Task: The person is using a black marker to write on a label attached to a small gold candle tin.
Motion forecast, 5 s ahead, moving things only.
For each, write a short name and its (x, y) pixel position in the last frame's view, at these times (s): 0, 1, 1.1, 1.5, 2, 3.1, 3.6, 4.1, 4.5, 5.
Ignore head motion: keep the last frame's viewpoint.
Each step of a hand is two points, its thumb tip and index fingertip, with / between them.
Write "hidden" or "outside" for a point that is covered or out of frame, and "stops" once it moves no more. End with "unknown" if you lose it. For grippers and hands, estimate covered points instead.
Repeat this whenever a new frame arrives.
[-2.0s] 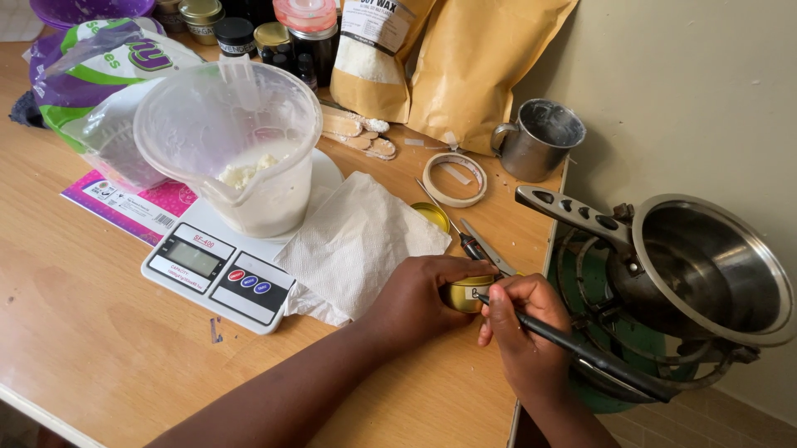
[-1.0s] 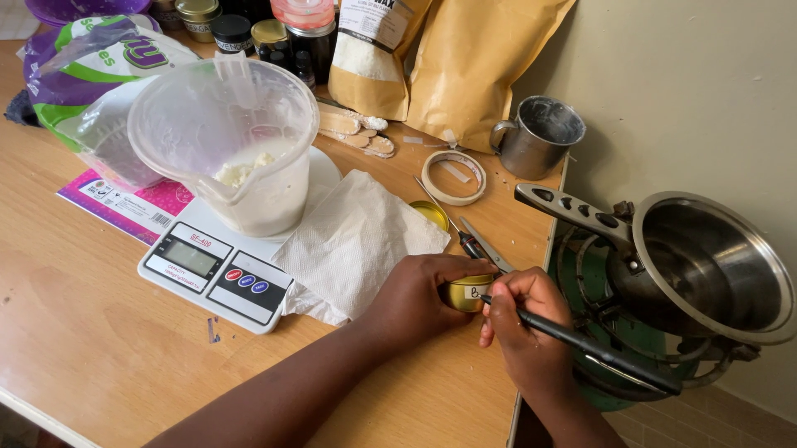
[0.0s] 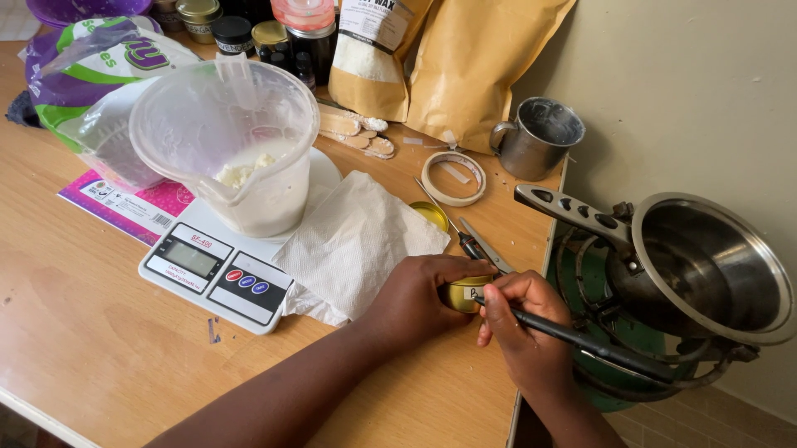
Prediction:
black marker pen: (574, 337) (574, 339) (578, 337) (588, 343) (589, 339) (588, 352) (581, 350) stops
right hand: (489, 290)/(496, 310) (492, 290)/(495, 306) (502, 289)/(500, 301) (519, 287)/(517, 301) (513, 291)/(512, 307) (505, 295)/(508, 308) (497, 296)/(500, 312) stops

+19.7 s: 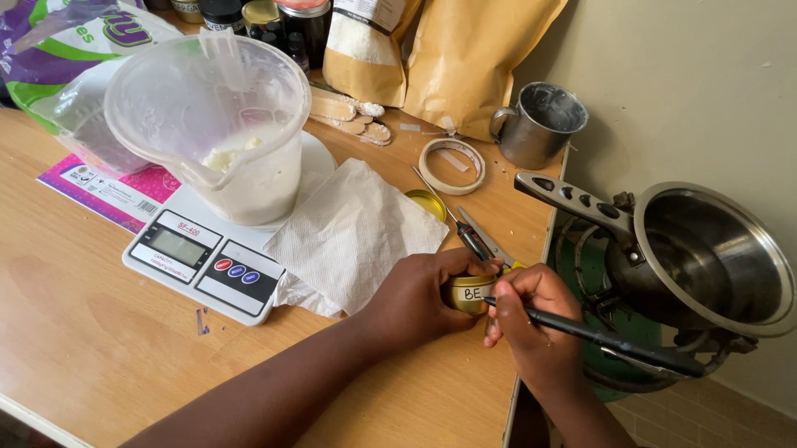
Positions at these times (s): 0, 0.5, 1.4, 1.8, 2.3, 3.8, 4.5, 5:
right hand: (501, 288)/(507, 307) (494, 290)/(501, 309) (515, 276)/(515, 297) (506, 285)/(511, 305) (502, 289)/(507, 307) (496, 290)/(505, 311) stops

